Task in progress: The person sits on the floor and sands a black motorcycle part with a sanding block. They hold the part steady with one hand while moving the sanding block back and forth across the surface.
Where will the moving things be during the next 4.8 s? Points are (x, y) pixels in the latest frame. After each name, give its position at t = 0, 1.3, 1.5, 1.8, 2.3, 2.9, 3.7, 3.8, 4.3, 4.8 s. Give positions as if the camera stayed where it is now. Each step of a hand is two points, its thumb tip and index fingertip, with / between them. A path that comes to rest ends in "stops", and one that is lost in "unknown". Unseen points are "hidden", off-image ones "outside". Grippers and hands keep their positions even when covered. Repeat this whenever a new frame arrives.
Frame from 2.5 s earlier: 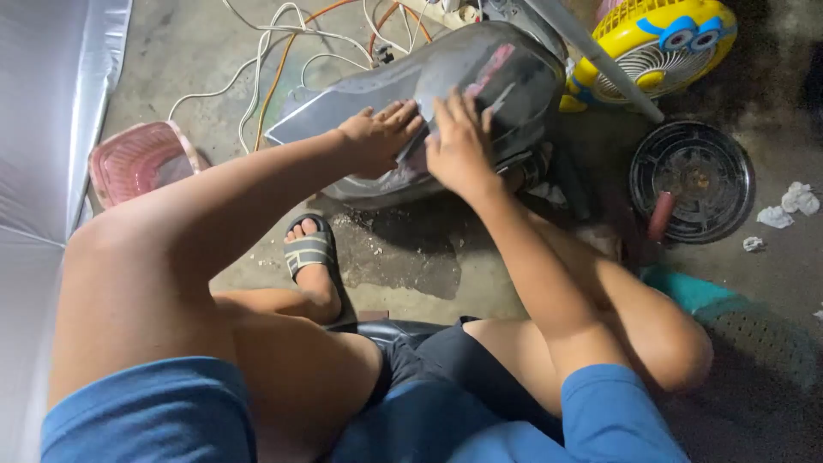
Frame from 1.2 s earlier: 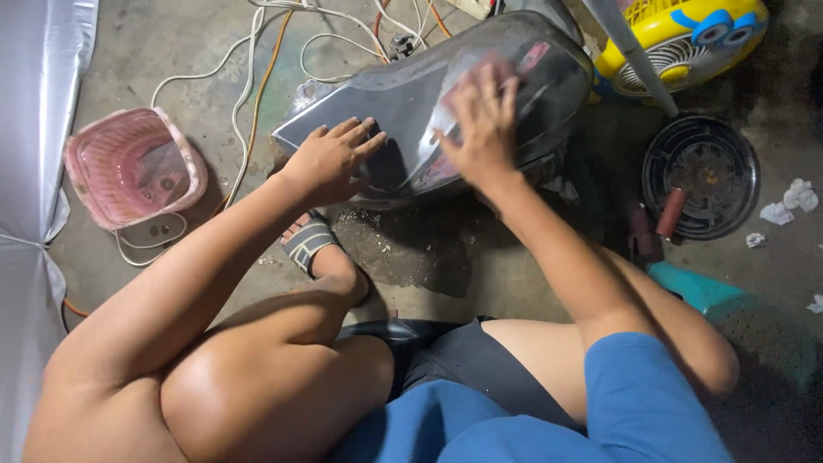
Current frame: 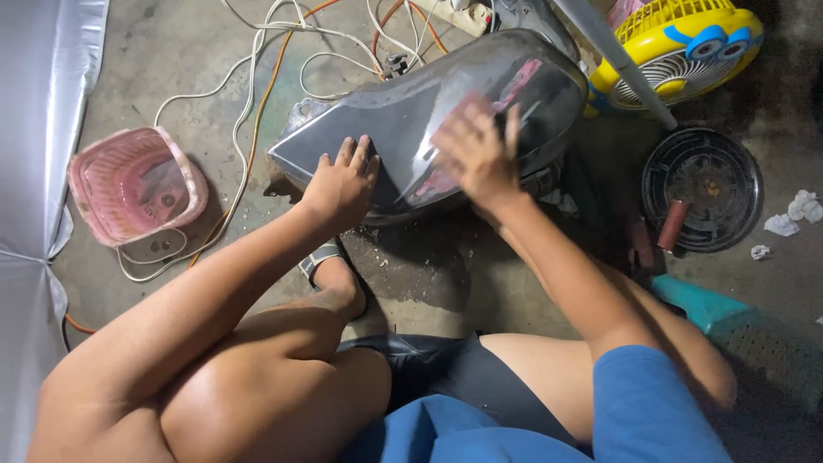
reddish-brown sanding block: (463, 125) (477, 113) (444, 151) (443, 149) (488, 113) (487, 110) (448, 157) (467, 142) (448, 150) (473, 126)
right hand: (435, 153)/(434, 135) (442, 147)/(444, 128) (420, 190)/(416, 174) (421, 193)/(416, 174) (448, 142)/(447, 127) (447, 145)/(451, 123) (418, 196)/(418, 178) (470, 170)/(452, 163) (421, 186)/(416, 168) (493, 143)/(467, 130)

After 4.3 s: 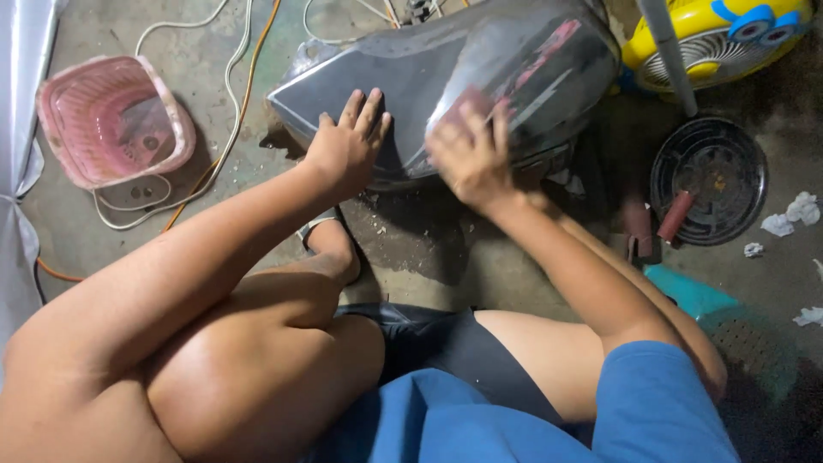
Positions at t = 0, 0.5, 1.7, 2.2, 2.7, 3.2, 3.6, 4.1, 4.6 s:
reddish-brown sanding block: (463, 116) (493, 92) (460, 120) (462, 122) (489, 94) (508, 82) (458, 129) (519, 78) (457, 119)
left hand: (365, 155)/(385, 110) (367, 159)/(389, 111) (367, 185)/(389, 121) (365, 181)/(389, 122) (362, 165)/(391, 113) (368, 164)/(393, 115) (369, 165)/(394, 113) (367, 167)/(394, 118) (369, 182)/(395, 122)
right hand: (429, 152)/(426, 132) (513, 114)/(485, 95) (432, 158)/(427, 140) (426, 157)/(430, 141) (456, 123)/(452, 106) (468, 107)/(469, 94) (432, 164)/(428, 147) (476, 107)/(476, 87) (429, 153)/(433, 140)

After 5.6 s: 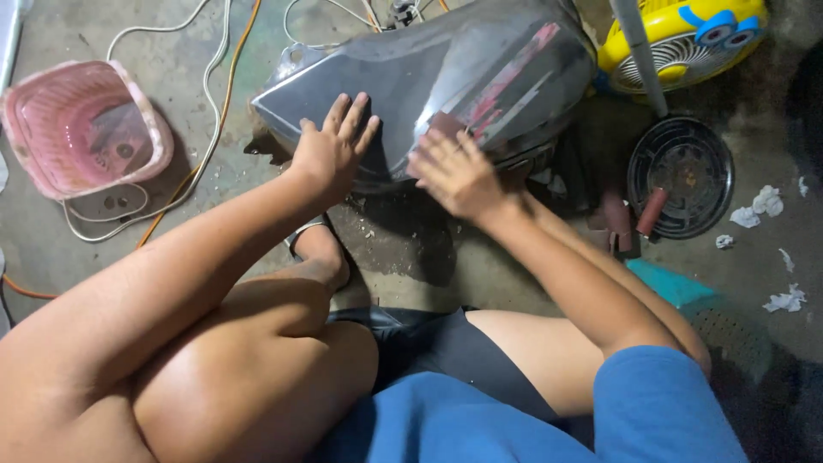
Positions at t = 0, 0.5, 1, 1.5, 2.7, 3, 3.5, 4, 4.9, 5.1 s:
reddish-brown sanding block: (440, 140) (477, 85) (446, 124) (476, 98) (473, 109) (484, 91) (478, 93) (467, 90) (469, 94) (481, 86)
right hand: (419, 177)/(412, 154) (444, 119)/(446, 90) (423, 169)/(417, 143) (449, 123)/(438, 128) (458, 152)/(434, 130) (469, 133)/(447, 112) (453, 125)/(446, 116) (445, 122)/(440, 128) (436, 140)/(437, 139) (442, 120)/(444, 122)

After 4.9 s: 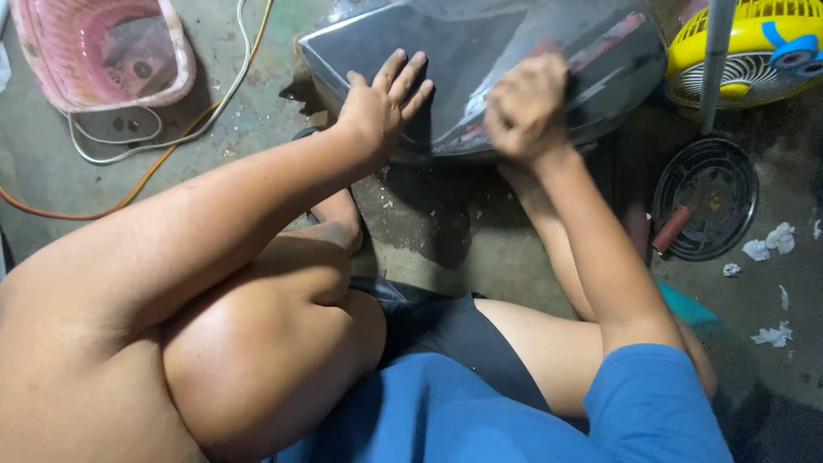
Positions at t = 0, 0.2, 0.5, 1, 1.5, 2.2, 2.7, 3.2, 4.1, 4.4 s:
reddish-brown sanding block: (536, 64) (551, 58) (527, 76) (534, 68) (545, 67) (539, 83) (515, 77) (504, 83) (507, 66) (486, 73)
left hand: (390, 130)/(428, 77) (388, 134)/(427, 76) (390, 127)/(427, 76) (389, 130)/(425, 72) (386, 132)/(424, 75) (370, 148)/(413, 81) (365, 134)/(407, 65) stops
right hand: (487, 109)/(489, 108) (498, 88)/(500, 91) (493, 113)/(482, 131) (494, 97)/(492, 111) (501, 98)/(498, 110) (479, 91)/(483, 95) (462, 97)/(469, 101) (454, 101)/(457, 109) (455, 75)/(466, 84) (440, 86)/(455, 91)

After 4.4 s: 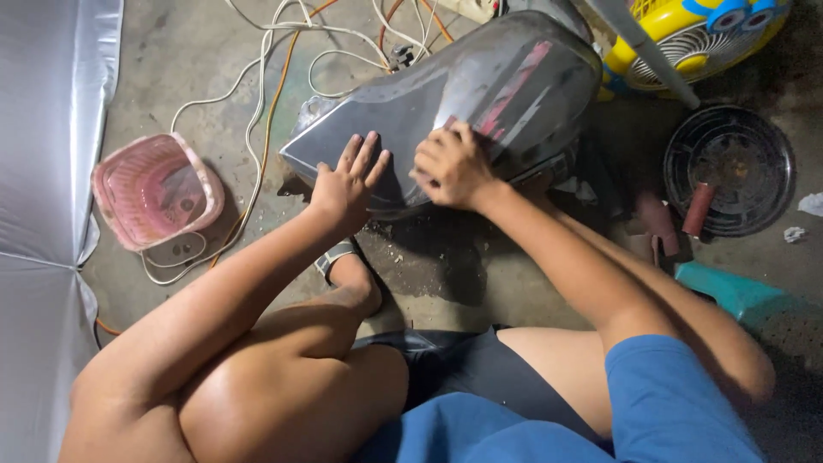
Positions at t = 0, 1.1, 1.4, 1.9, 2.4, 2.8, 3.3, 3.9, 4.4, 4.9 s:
reddish-brown sanding block: (449, 136) (467, 126) (466, 133) (486, 110) (484, 113) (477, 121) (499, 103) (474, 129) (483, 123) (482, 128)
left hand: (368, 214)/(386, 151) (370, 215)/(391, 152) (370, 215)/(391, 153) (370, 199)/(389, 150) (372, 201)/(392, 150) (376, 201)/(396, 147) (377, 199)/(398, 146) stops
right hand: (413, 160)/(427, 160) (420, 145)/(432, 147) (419, 150)/(431, 151) (436, 128)/(450, 134) (453, 140)/(449, 143) (444, 144)/(444, 153) (453, 127)/(462, 131) (445, 159)/(444, 166) (460, 152)/(454, 162) (454, 162)/(447, 163)

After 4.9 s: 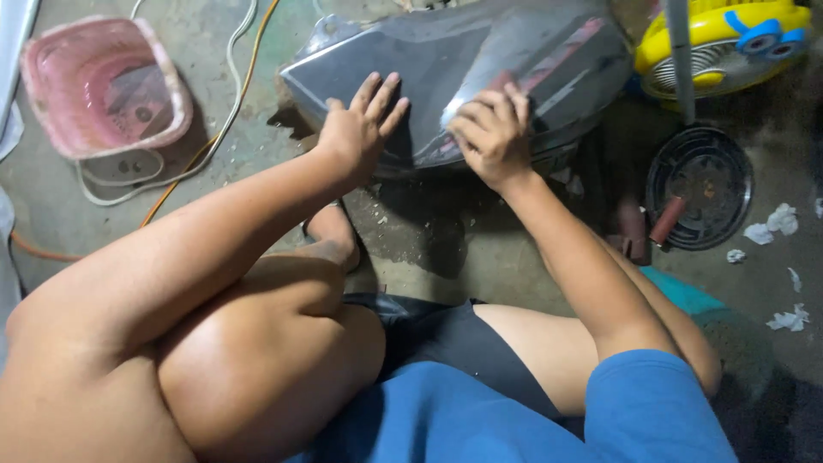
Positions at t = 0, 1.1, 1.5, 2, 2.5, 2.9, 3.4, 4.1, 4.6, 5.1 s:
reddish-brown sanding block: (498, 95) (495, 91) (518, 71) (530, 65) (530, 65) (498, 91) (496, 90) (509, 91) (494, 92) (497, 94)
right hand: (460, 126)/(454, 124) (453, 126)/(455, 125) (475, 91)/(476, 100) (478, 90)/(484, 94) (478, 90)/(483, 92) (452, 123)/(454, 121) (451, 124)/(452, 119) (462, 109)/(472, 84) (458, 128)/(451, 118) (475, 112)/(480, 96)

